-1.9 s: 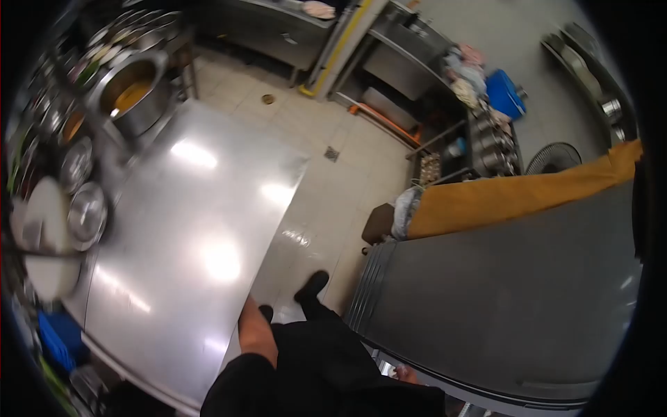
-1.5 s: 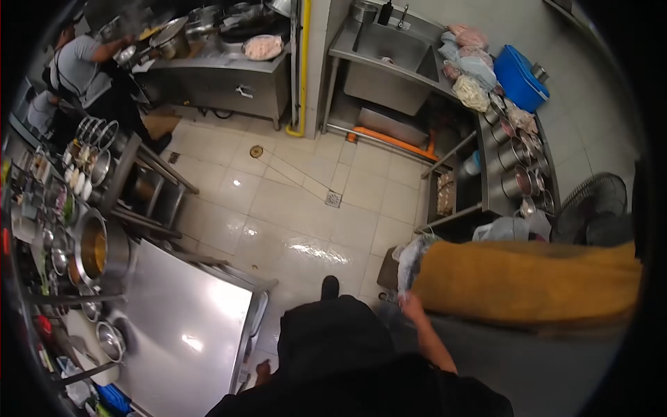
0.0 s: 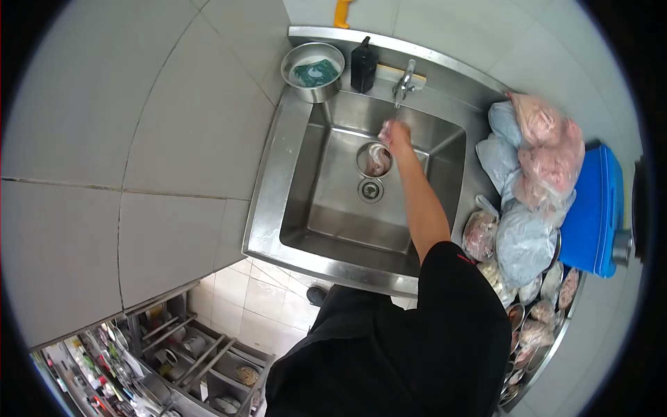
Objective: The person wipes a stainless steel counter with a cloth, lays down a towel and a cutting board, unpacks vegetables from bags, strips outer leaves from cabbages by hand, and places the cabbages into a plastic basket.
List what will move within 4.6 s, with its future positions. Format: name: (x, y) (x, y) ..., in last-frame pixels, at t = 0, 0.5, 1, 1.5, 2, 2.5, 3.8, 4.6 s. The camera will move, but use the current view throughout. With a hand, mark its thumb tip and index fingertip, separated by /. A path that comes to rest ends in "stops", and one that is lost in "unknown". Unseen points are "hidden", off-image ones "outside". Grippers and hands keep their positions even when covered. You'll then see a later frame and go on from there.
right hand: (391, 114)/(389, 115) (380, 93)/(384, 87) unknown

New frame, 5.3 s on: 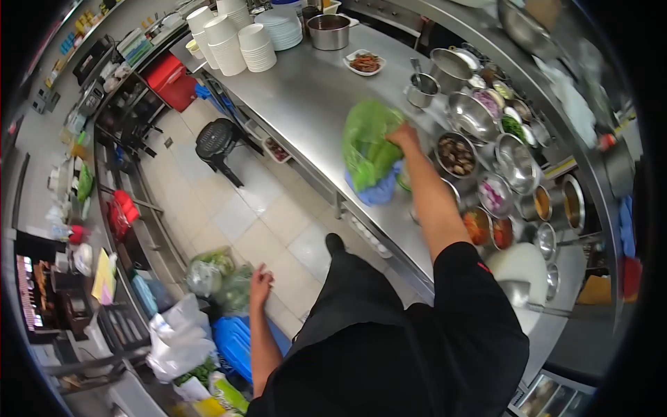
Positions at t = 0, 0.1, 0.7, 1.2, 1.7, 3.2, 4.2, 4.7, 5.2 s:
green plastic bag of leafy vegetables: (371, 141) (372, 143) (293, 82) (285, 77) stops
blue wiping cloth: (377, 189) (377, 189) (377, 189) (377, 189) (377, 189) (406, 143) (341, 106) (384, 212) (403, 199)
small plastic tub of yellow food: (413, 170) (413, 170) (413, 170) (418, 171) (440, 237) stops
left hand: (269, 272)/(263, 263) (268, 268)/(263, 261) (271, 94)/(261, 89) (279, 45)/(269, 39) (391, 131)/(399, 128) (397, 127)/(401, 131) (300, 109)/(304, 111) (294, 107)/(301, 108) (296, 114)/(303, 114)
right hand: (386, 133)/(399, 122) (383, 129)/(395, 125) (321, 91)/(343, 85) (401, 173)/(411, 175) (426, 206)/(439, 216) (397, 134)/(408, 132) (325, 112)/(338, 103) (379, 208)/(393, 211) (417, 222)/(427, 224)

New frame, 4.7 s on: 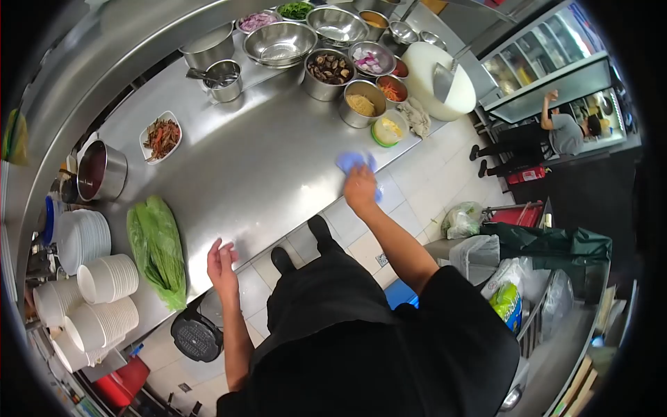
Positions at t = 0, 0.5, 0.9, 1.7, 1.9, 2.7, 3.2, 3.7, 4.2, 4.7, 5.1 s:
blue wiping cloth: (356, 170) (351, 148) (351, 148) (351, 148) (351, 148) (351, 148) (351, 148) (355, 143) stops
beige towel: (416, 117) (416, 117) (423, 115) (365, 209) (285, 181) (280, 194) (292, 215) (270, 187) (270, 182) (273, 169) (272, 174)
left hand: (223, 247)/(221, 237) (239, 246)/(234, 235) (362, 185)/(353, 172) (334, 224)/(327, 215) (193, 228)/(237, 183) (206, 230)/(180, 218) (209, 246)/(196, 227) (261, 226)/(247, 212) (243, 171)/(223, 160) (274, 216)/(252, 201) (263, 213)/(243, 198)
right hand: (351, 174)/(356, 161) (396, 145)/(400, 137) (436, 125)/(441, 123) (405, 145)/(408, 152) (373, 74)/(329, 99) (352, 120)/(340, 106) (364, 142)/(351, 128) (350, 165)/(349, 150) (279, 140)/(291, 118) (322, 187)/(321, 160) (309, 178)/(311, 154)

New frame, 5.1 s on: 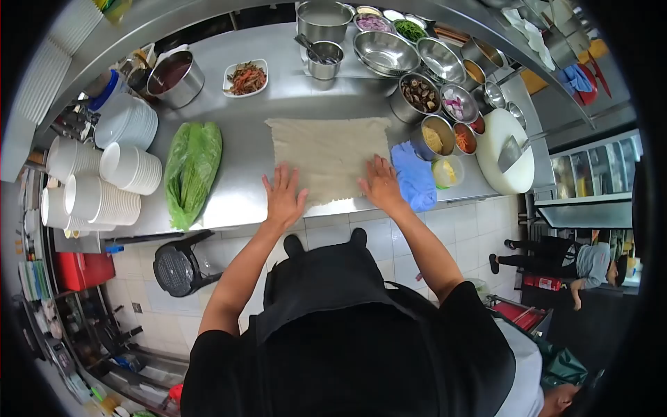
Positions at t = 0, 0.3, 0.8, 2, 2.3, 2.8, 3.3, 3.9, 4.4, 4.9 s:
small white dish of food: (246, 78) (246, 78) (246, 78) (246, 78) (248, 83) (201, 164) outside outside outside outside
left hand: (305, 186)/(295, 164) (298, 133)/(291, 117) (280, 195)/(286, 180) (261, 206)/(238, 191) (264, 345)/(263, 346) (332, 355)/(340, 350) (294, 404)/(295, 401) (289, 395)/(296, 385) (279, 378)/(280, 368) (253, 310)/(254, 308)
right hand: (360, 178)/(371, 159) (354, 126)/(365, 117) (365, 162)/(368, 144) (279, 96)/(282, 96) (257, 85)/(249, 86) (221, 153)/(231, 150) outside outside outside outside

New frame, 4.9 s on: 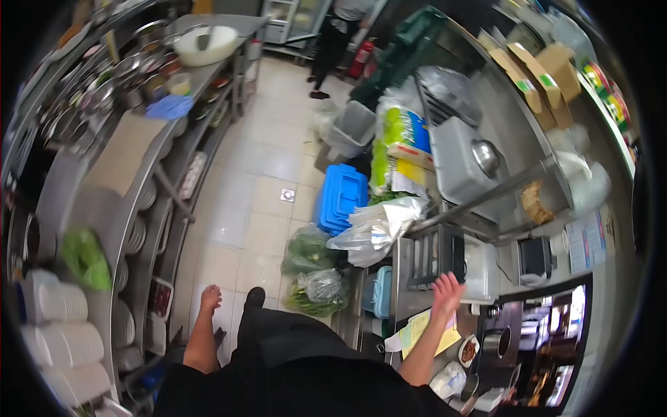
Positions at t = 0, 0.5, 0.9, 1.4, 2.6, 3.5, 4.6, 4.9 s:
white rectangular cutting board: hidden outside outside outside outside outside (209, 316) (172, 247)
left hand: (218, 285)/(219, 285) outside outside outside outside outside (223, 366)/(214, 350) (120, 292)/(129, 273)
right hand: (466, 285)/(449, 274) (278, 340)/(271, 331) (231, 383)/(228, 375) outside outside outside (269, 316)/(270, 319) (219, 211)/(225, 214)

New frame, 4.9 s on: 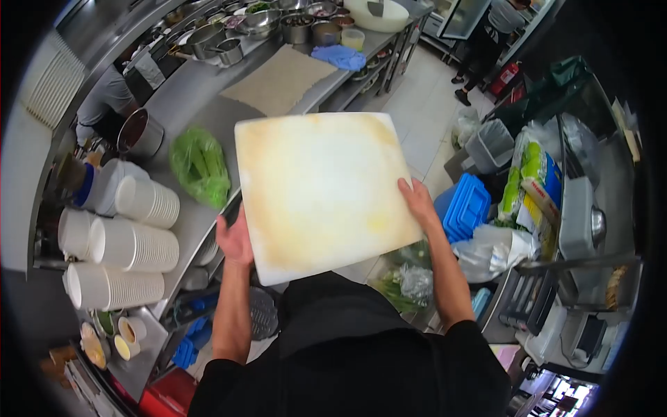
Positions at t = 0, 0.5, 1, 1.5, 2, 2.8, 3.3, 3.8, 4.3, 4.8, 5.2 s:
green plastic bag of leafy vegetables: (200, 166) (200, 166) (200, 166) (200, 166) (200, 166) (200, 166) (190, 152) (173, 155) (194, 141) (232, 105) (232, 105)
blue wiping cloth: (340, 56) (340, 56) (340, 56) (354, 61) (317, 39) (248, 104) (221, 118) (196, 140) (346, 102) (381, 21) (381, 21)
white rectangular cutting board: (325, 193) (290, 107) (282, 80) stops
left hand: (256, 220)/(273, 203) (243, 117)/(244, 124) (252, 95)/(231, 105) (262, 97)/(249, 100) (265, 97)/(247, 104) (229, 140)/(213, 149) (212, 161)/(178, 160) (181, 154)/(171, 169) (219, 163)/(194, 164) (317, 64)/(303, 57) (379, 96)/(372, 90)
right hand: (399, 179)/(397, 183) (325, 68)/(336, 73) (319, 50)/(321, 44) (357, 58)/(355, 58) (315, 29)/(313, 28) (231, 88)/(233, 93) (214, 127)/(212, 115) (199, 146)/(197, 142) (343, 90)/(335, 88) (376, 24)/(381, 16) (387, 46)/(387, 43)

